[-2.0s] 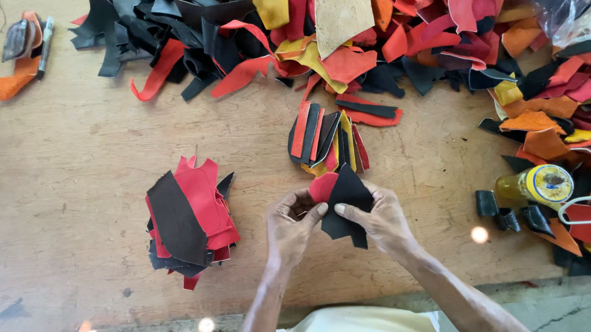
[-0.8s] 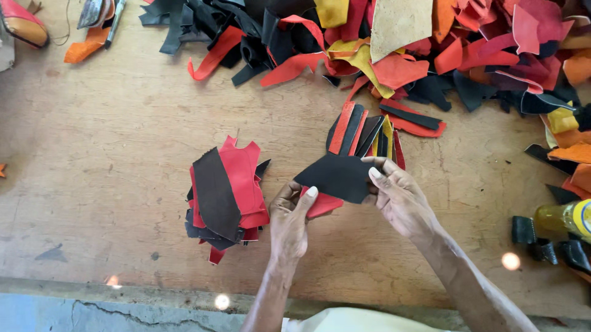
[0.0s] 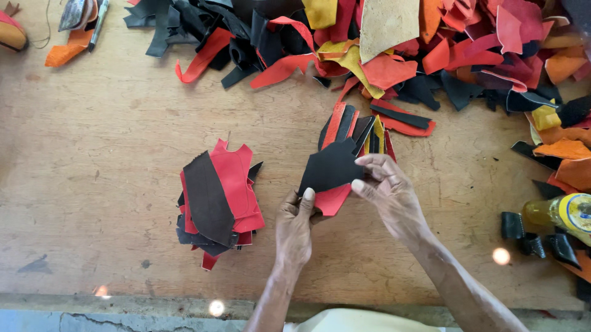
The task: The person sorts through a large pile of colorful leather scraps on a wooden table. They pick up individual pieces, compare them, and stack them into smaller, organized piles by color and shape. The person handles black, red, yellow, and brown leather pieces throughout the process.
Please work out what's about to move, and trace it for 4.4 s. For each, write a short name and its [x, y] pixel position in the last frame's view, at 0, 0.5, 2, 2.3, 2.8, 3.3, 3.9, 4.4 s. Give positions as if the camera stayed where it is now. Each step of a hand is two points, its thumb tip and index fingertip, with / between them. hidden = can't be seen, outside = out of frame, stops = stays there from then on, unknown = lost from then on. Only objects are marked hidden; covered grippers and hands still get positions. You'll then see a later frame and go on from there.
black leather piece: [331, 167] [312, 155] [210, 191] stops
rounded red leather piece: [331, 200] [320, 192] [229, 217] stops
brown leather piece: hidden hidden hidden hidden hidden hidden [414, 127] [365, 195]
small red leather piece: [389, 147] [389, 147] [389, 147] [389, 147] [389, 147] [387, 155] [455, 130] [412, 200]
left hand: [309, 190]/[317, 190] [283, 197]/[305, 190] [371, 164]/[367, 133] [376, 178]/[370, 141] [382, 197]/[370, 143] [371, 191]/[363, 143] [375, 182]/[373, 138] [357, 173]/[374, 170]
right hand: [354, 185]/[359, 162] [328, 169]/[333, 144] [380, 170]/[385, 140] [396, 151]/[397, 135] [382, 170]/[383, 157] [384, 177]/[382, 153] [440, 149]/[445, 130] [403, 198]/[409, 197]

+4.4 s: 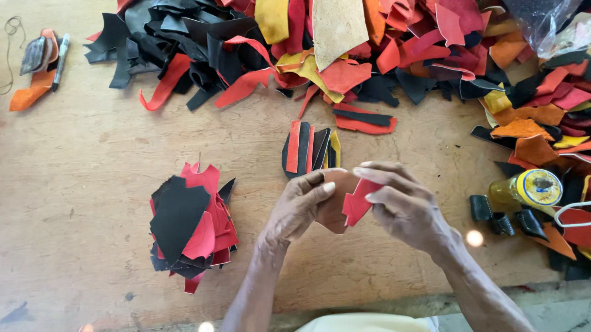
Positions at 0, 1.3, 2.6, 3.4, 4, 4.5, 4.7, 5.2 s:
brown leather piece: [333, 199] [333, 198] [325, 212] [330, 218] stops
small red leather piece: [359, 202] [363, 220] [354, 198] [351, 204] stops
left hand: [322, 180]/[340, 174] [329, 189]/[319, 187] [326, 203]/[328, 179] [331, 194]/[334, 184] stops
right hand: [366, 199]/[370, 197] [361, 229]/[357, 218] [358, 194]/[354, 177] [353, 197]/[348, 182] [352, 196]/[349, 187] stops

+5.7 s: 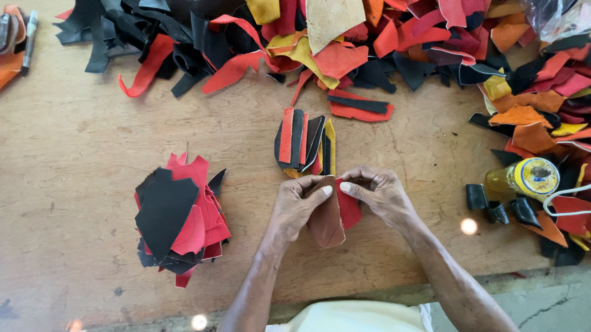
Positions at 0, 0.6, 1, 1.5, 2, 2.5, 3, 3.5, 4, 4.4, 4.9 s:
brown leather piece: [325, 214] [324, 218] [322, 222] [327, 217] [330, 216] [327, 218] [331, 215] [349, 223] [359, 211] [359, 199] [360, 205]
small red leather piece: [348, 205] [346, 209] [346, 213] [350, 208] [353, 206] [352, 210] [353, 205] [353, 201] [339, 192] [335, 178] [334, 196]
left hand: [330, 188]/[332, 181] [330, 189]/[334, 186] [332, 191]/[335, 189] [334, 196]/[335, 184] [334, 199]/[335, 182] [335, 200]/[336, 184] [335, 196]/[336, 181] [343, 209]/[344, 187] [344, 203]/[328, 185] [340, 189]/[315, 179] [342, 194]/[333, 181]
right hand: [343, 188]/[341, 181] [342, 193]/[340, 187] [341, 195]/[339, 191] [348, 198]/[343, 188] [351, 199]/[344, 187] [347, 201]/[344, 192] [346, 191]/[341, 188] [354, 206]/[351, 197] [362, 199]/[361, 174] [362, 196]/[359, 179] [358, 200]/[356, 181]

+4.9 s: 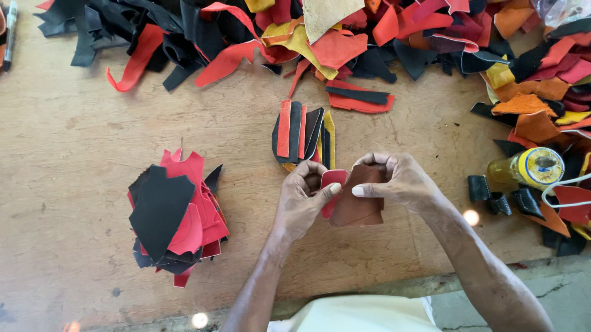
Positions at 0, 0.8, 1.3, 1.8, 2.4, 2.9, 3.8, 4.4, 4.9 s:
brown leather piece: [358, 196] [347, 177] [353, 176] [352, 175] [351, 175] [350, 174] [350, 175] [349, 179] [348, 181]
left hand: [340, 186]/[330, 173] [325, 175]/[319, 162] [328, 177]/[326, 162] [327, 175]/[323, 159] [326, 175]/[322, 156] [327, 176]/[323, 157] [328, 176]/[324, 158] [326, 177]/[325, 164] [327, 181]/[329, 170]
right hand: [357, 192]/[354, 172] [390, 168]/[387, 130] [346, 182]/[352, 159] [350, 175]/[348, 154] [346, 173]/[348, 151] [347, 173]/[349, 150] [346, 173]/[351, 149] [342, 176]/[347, 156] [337, 180]/[344, 163]

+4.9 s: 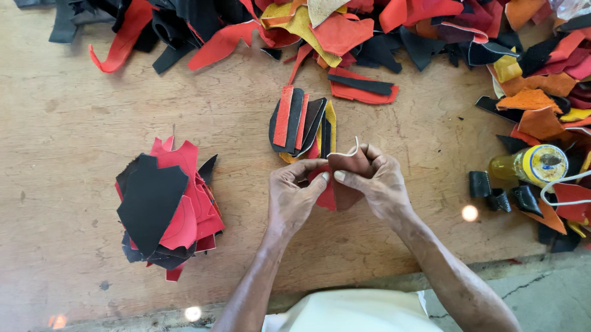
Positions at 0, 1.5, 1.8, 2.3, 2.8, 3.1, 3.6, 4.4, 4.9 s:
brown leather piece: [348, 175] [354, 175] [353, 178] [358, 174] [357, 174] [356, 174] [354, 175] [357, 172] [362, 170]
small red leather piece: [324, 188] [329, 188] [327, 188] [331, 182] [331, 185] [329, 186] [325, 183] [327, 176] [331, 173]
right hand: [337, 175]/[344, 157] [345, 179]/[342, 155] [342, 180]/[347, 161] [346, 178]/[353, 157] [351, 181]/[344, 154] [351, 183]/[339, 158] [340, 184]/[342, 157] [342, 188]/[346, 154] [350, 181]/[349, 158]

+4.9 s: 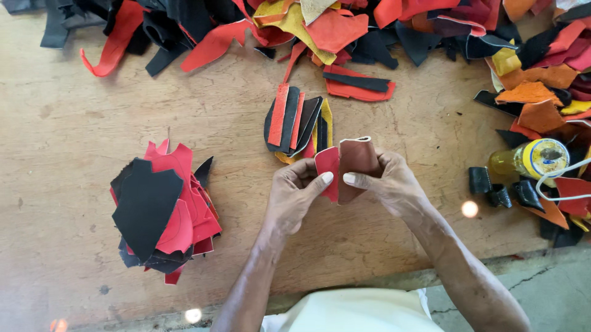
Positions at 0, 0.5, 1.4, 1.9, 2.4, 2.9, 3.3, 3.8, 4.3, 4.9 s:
brown leather piece: [358, 168] [353, 164] [355, 183] [357, 189] [361, 195] [362, 197] [364, 191] [363, 187] [360, 186] [367, 176]
small red leather piece: [328, 172] [322, 169] [327, 184] [328, 189] [330, 200] [331, 200] [340, 196] [336, 192] [340, 197] [340, 200]
left hand: [330, 175]/[332, 163] [328, 174]/[325, 157] [337, 178]/[337, 171] [338, 178]/[339, 173] [339, 184]/[341, 180] [335, 178]/[342, 179] [338, 197]/[328, 169] [347, 219]/[343, 183] [350, 218]/[343, 175] [334, 204]/[343, 171]
right hand: [347, 179]/[345, 156] [343, 180]/[345, 147] [346, 172]/[349, 148] [352, 176]/[351, 169] [349, 179]/[350, 176] [356, 178]/[348, 172] [372, 176]/[370, 152] [375, 163]/[365, 151] [373, 175]/[363, 158] [379, 231]/[349, 199]

